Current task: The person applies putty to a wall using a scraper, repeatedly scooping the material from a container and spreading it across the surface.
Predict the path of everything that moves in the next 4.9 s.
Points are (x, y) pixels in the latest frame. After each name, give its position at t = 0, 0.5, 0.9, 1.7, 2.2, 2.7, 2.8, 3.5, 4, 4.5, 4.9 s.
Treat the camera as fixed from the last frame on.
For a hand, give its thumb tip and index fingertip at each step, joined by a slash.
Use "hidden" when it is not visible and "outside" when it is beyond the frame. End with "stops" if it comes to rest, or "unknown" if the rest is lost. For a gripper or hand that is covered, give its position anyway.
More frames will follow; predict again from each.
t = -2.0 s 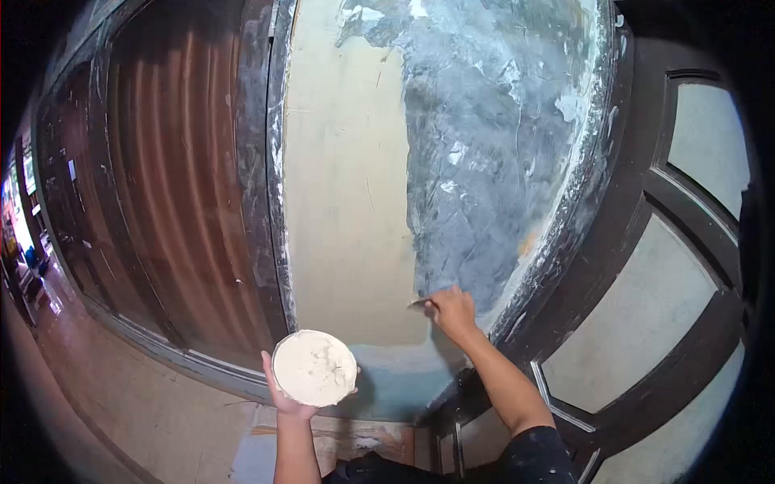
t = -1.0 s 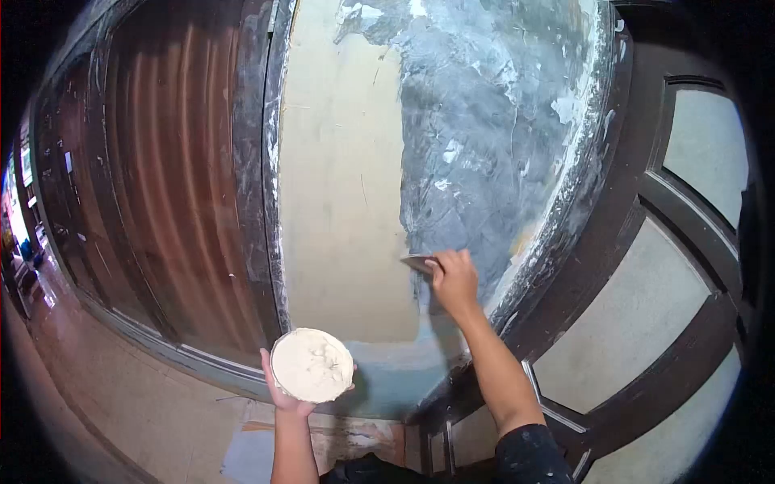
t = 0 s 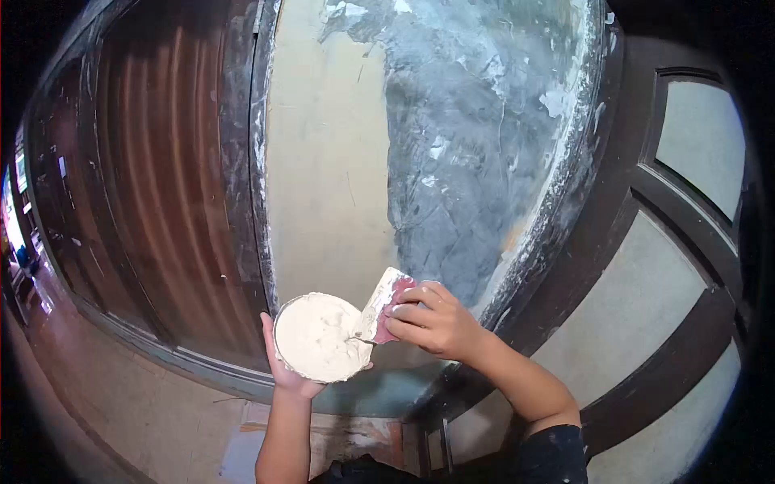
round container of putty: (322, 338) (341, 342) (336, 345) (315, 349) (316, 354) (305, 355) (302, 357) (310, 336) (317, 330) (318, 341) (322, 341)
red plastic scraper: (386, 307) (390, 305) (424, 277) (415, 272) (417, 262) (415, 304) (411, 303) (414, 272) (407, 289) (400, 287) (402, 278)
left hand: (259, 314)/(323, 295) (283, 316)/(342, 304) (278, 324)/(334, 310) (259, 328)/(322, 313) (259, 334)/(313, 319) (248, 340)/(296, 320) (246, 339)/(299, 321) (246, 312)/(317, 294) (244, 302)/(319, 280) (243, 308)/(316, 286) (247, 306)/(328, 287)
right hand: (401, 334)/(391, 323) (406, 333)/(393, 318) (443, 285)/(440, 277) (425, 269)/(427, 265) (428, 261)/(429, 256) (425, 303)/(424, 299) (422, 296)/(419, 293) (440, 286)/(424, 273) (417, 337)/(408, 321) (406, 340)/(397, 323) (413, 327)/(405, 315)

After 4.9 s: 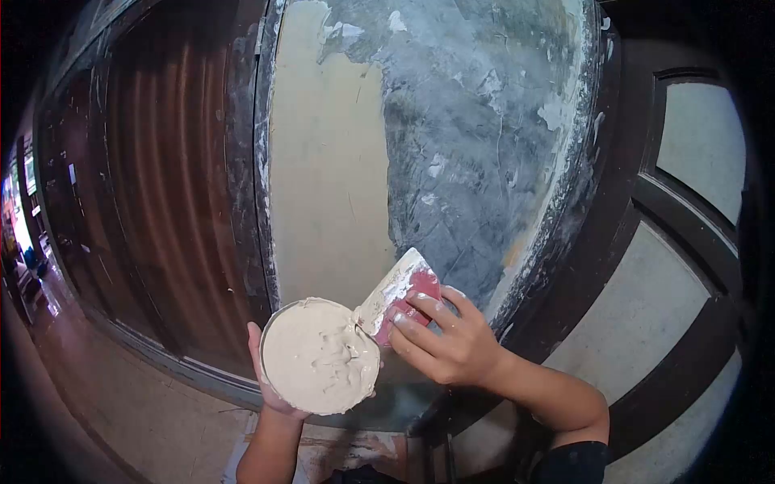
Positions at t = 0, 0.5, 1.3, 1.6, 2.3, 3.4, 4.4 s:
round container of putty: (320, 356) (340, 365) (332, 341) (308, 308) (227, 268) (196, 254) (194, 268)
red plastic scraper: (397, 296) (387, 299) (435, 162) (430, 69) (356, 18) (344, 28) outside
left hand: (248, 321)/(326, 304) (269, 330)/(336, 312) (268, 317)/(330, 299) (231, 295)/(305, 262) (161, 261)/(215, 226) (140, 243)/(188, 213) (138, 256)/(176, 228)
right hand: (408, 344)/(399, 332) (389, 342)/(386, 330) (441, 148)/(457, 125) (411, 64)/(443, 44) (343, 12)/outside (330, 27)/(356, 5) outside

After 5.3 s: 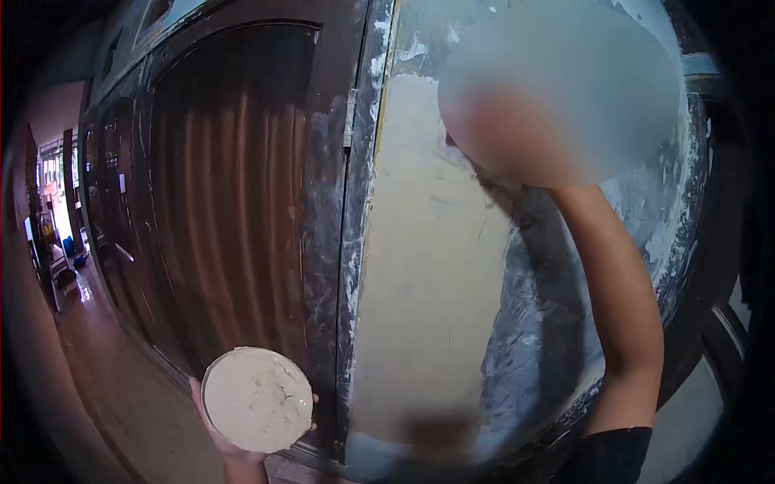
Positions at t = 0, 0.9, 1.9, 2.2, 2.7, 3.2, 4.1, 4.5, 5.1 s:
round container of putty: (258, 401) (287, 417) outside outside (381, 477) (383, 462) (344, 431) (341, 429) (326, 429)
red plastic scraper: (466, 136) (538, 97) (450, 394) (448, 444) (437, 438) (439, 422) (516, 175) (505, 182) (495, 192)
left hand: (191, 378)/(255, 353) (215, 395)/(281, 368) (293, 468)/(394, 443) (299, 464)/(386, 429) (303, 448)/(379, 431) (314, 434)/(382, 416) (277, 412)/(347, 394) (276, 409)/(346, 391) (258, 412)/(322, 388)
right hand: (455, 132)/(486, 100) (530, 74)/(562, 78) (473, 395)/(467, 383) (472, 472)/(450, 470) (454, 474)/(434, 468) (462, 438)/(449, 433) (511, 148)/(534, 131) (504, 148)/(528, 131) (488, 169)/(512, 142)

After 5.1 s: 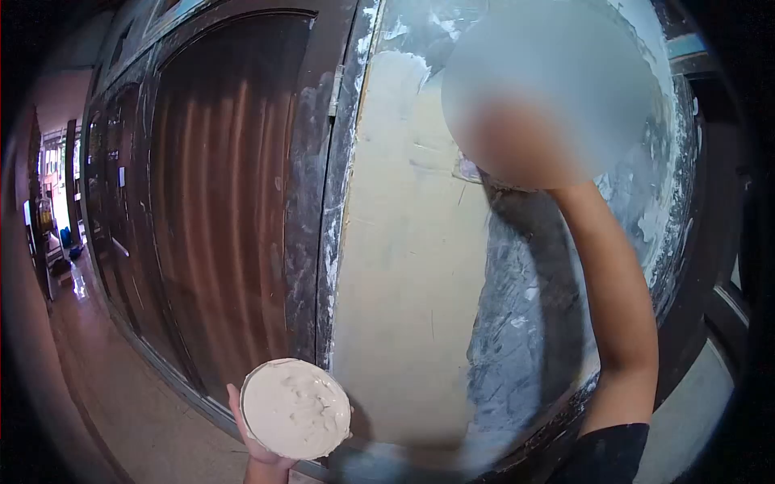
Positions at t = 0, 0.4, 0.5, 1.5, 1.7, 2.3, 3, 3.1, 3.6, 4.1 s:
round container of putty: (295, 409) (291, 404) (291, 406) (277, 408) (269, 407) (267, 413) (318, 438) (329, 446) (305, 457) (311, 429)
red plastic scraper: (475, 157) (485, 128) (508, 98) (483, 91) (430, 159) (451, 147) (381, 378) (382, 391) (374, 409) (380, 409)
left hand: (225, 382)/(294, 364) (219, 379)/(298, 361) (218, 380)/(297, 362) (208, 382)/(284, 364) (205, 383)/(273, 363) (201, 386)/(270, 367) (242, 402)/(330, 390) (252, 407)/(346, 398) (244, 423)/(321, 420) (257, 395)/(331, 398)
right hand: (466, 133)/(490, 110) (472, 113)/(501, 101) (498, 74)/(526, 73) (469, 61)/(505, 65) (414, 150)/(437, 129) (445, 119)/(476, 109) (350, 346)/(368, 340) (352, 367)/(368, 364) (380, 400)/(385, 392) (401, 426)/(385, 419)

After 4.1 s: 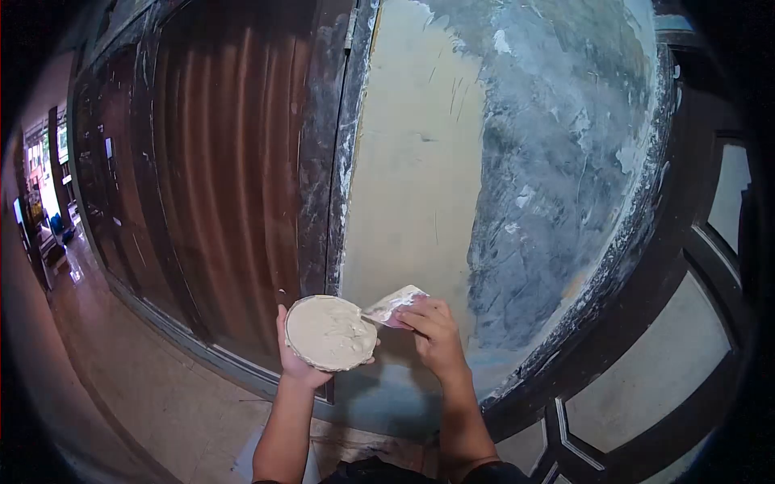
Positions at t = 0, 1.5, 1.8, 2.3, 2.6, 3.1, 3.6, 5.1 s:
round container of putty: (331, 334) (361, 335) (363, 333) (349, 336) (330, 329) (319, 328) (314, 330) (307, 341)
red plastic scraper: (395, 307) (406, 309) (405, 311) (446, 263) (468, 143) (453, 122) (462, 108) (465, 85)
left hand: (277, 304)/(348, 301) (319, 299)/(372, 302) (320, 300)/(374, 301) (299, 308)/(363, 305) (278, 305)/(338, 297) (266, 305)/(324, 295) (262, 309)/(318, 298) (249, 322)/(307, 305)
right hand: (414, 324)/(400, 315) (412, 336)/(400, 325) (417, 331)/(407, 320) (453, 255)/(465, 242) (466, 132)/(486, 119) (447, 108)/(467, 95) (455, 98)/(477, 83) (456, 71)/(480, 62)

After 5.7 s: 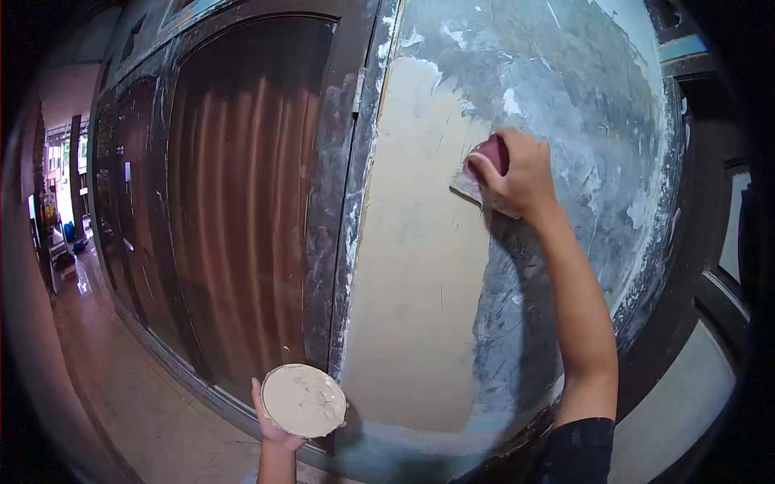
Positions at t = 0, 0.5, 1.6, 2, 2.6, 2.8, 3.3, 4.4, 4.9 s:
round container of putty: (303, 401) (303, 398) (296, 400) (300, 398) (295, 398) (293, 397) (294, 397) (298, 408) (311, 417)
red plastic scraper: (483, 171) (497, 141) (489, 166) (482, 149) (476, 126) (480, 108) (490, 104) (495, 141) (503, 164)
left hand: (247, 379)/(305, 367) (251, 376)/(309, 366) (243, 381)/(295, 368) (246, 378)/(300, 365) (240, 378)/(290, 364) (240, 377)/(291, 364) (242, 378)/(290, 366) (242, 391)/(293, 376) (253, 398)/(306, 384)
right hand: (474, 156)/(493, 137) (491, 124)/(514, 113) (480, 157)/(498, 135) (473, 137)/(496, 120) (464, 114)/(488, 101) (466, 96)/(492, 88) (483, 78)/(513, 81) (486, 123)/(514, 117) (491, 150)/(518, 139)

